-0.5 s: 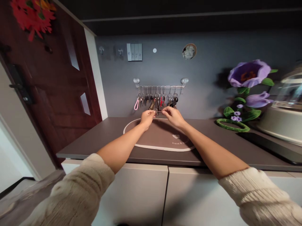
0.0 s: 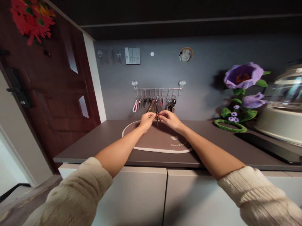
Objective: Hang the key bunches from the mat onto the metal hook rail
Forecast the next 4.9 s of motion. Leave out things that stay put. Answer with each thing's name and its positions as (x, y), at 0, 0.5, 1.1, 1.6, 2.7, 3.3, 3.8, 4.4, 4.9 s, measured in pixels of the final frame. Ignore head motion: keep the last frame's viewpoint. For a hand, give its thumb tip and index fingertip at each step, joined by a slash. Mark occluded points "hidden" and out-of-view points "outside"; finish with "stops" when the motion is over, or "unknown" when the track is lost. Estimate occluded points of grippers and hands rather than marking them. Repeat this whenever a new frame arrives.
key bunch with pink loop strap: (135, 106) (135, 106) (135, 106) (135, 106) (135, 106) (135, 106) (135, 106) (136, 103) (142, 100)
key bunch with small reddish tag: (157, 117) (161, 118) (171, 110) (182, 100) (179, 101) (179, 101) (179, 101) (179, 101) (176, 98)
left hand: (156, 114)/(157, 115) (159, 115)/(160, 116) (162, 121)/(163, 121) (161, 123)/(163, 124) (159, 122)/(160, 120) (151, 128)/(140, 104) (150, 136)/(139, 111) (144, 104)/(136, 100) (151, 98)/(145, 100)
right hand: (160, 116)/(159, 116) (161, 115)/(162, 116) (172, 107)/(173, 109) (183, 96)/(184, 96) (184, 104)/(185, 104) (166, 123)/(175, 105) (166, 132)/(177, 110) (174, 103)/(184, 100) (164, 100)/(176, 98)

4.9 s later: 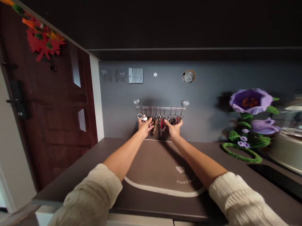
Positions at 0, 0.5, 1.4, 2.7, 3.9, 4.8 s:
key bunch with pink loop strap: (143, 119) (140, 113) (139, 153) (139, 153) (139, 153) hidden
key bunch with bright red fob: (162, 124) (162, 124) (162, 124) hidden (162, 156) (162, 156)
dark metal key bunch: (169, 123) (174, 120) (168, 154) (168, 154) hidden hidden
black key bunch with brown leather strap: (174, 122) (181, 115) (179, 155) stops
key bunch with small reddish tag: (179, 120) (185, 115) hidden hidden hidden hidden
left hand: (153, 117)/(146, 118) (148, 110)/(142, 111) (150, 143)/(146, 146) (147, 144)/(147, 146) (148, 119)/(140, 136) (132, 138)/(132, 157)
right hand: (166, 120)/(179, 117) (174, 112)/(184, 111) (166, 138)/(168, 128) unknown

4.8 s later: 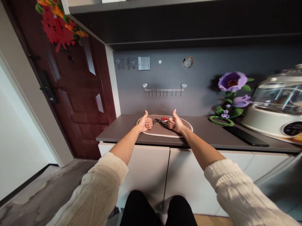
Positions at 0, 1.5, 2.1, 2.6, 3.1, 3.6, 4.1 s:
left hand: (145, 110)/(145, 121) (153, 120)/(154, 119) (152, 115)/(151, 117) (150, 113)/(150, 114) (151, 112)/(151, 113) (149, 111)/(150, 111) (152, 113)/(152, 115)
right hand: (175, 109)/(175, 121) (158, 114)/(156, 115) (158, 115)/(156, 115) (154, 115)/(154, 115) (152, 115)/(153, 114) (156, 111)/(155, 111) (158, 109)/(157, 109)

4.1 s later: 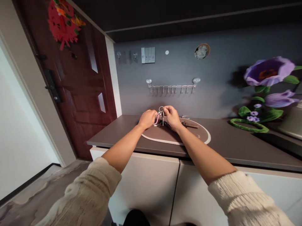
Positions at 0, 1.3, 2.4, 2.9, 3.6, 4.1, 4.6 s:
key bunch with pink loop strap: (159, 117) (156, 118) (148, 99) (148, 101) stops
left hand: (156, 113)/(156, 116) (155, 109)/(156, 111) (143, 108)/(146, 110) (143, 108)/(146, 110) (145, 109)/(147, 111) (154, 116)/(155, 117) (160, 123)/(160, 124)
right hand: (164, 108)/(163, 109) (160, 109)/(161, 110) (154, 92)/(152, 93) (154, 95)/(153, 96) (158, 96)/(157, 97) (163, 116)/(163, 115) (164, 121)/(162, 121)

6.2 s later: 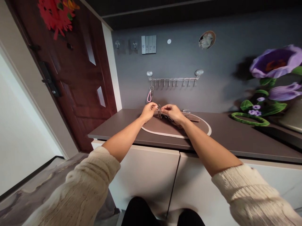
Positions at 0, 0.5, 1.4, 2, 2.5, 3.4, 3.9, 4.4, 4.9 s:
silver key bunch: (159, 111) (161, 112) (161, 111) (156, 92) stops
left hand: (157, 106)/(158, 107) (160, 107)/(159, 108) (154, 108)/(155, 110) (151, 108)/(153, 111) (151, 108)/(152, 111) (152, 109)/(153, 111) (157, 111)/(158, 112) (164, 117)/(163, 116) (160, 116)/(163, 117)
right hand: (162, 110)/(161, 110) (160, 108)/(162, 110) (163, 106)/(164, 107) (160, 88)/(159, 89) unknown

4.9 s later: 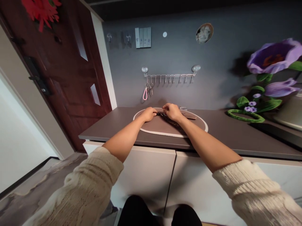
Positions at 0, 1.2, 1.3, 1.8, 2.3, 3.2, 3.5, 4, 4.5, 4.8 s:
small black-headed key bunch: hidden (159, 105) (160, 105) (160, 104) (160, 104) (158, 90) (156, 85) (157, 87) stops
left hand: (156, 114)/(159, 115) (156, 104)/(159, 104) (156, 104)/(159, 104) (154, 103)/(158, 102) (155, 105)/(159, 104) (153, 108)/(152, 111) stops
right hand: (165, 110)/(162, 108) (161, 108)/(161, 108) (162, 108)/(161, 109) (163, 104)/(163, 106) (164, 102)/(164, 104) (161, 88)/(160, 90) (160, 82)/(158, 84) (160, 84)/(158, 85) (161, 86)/(158, 86) (163, 84)/(161, 86)

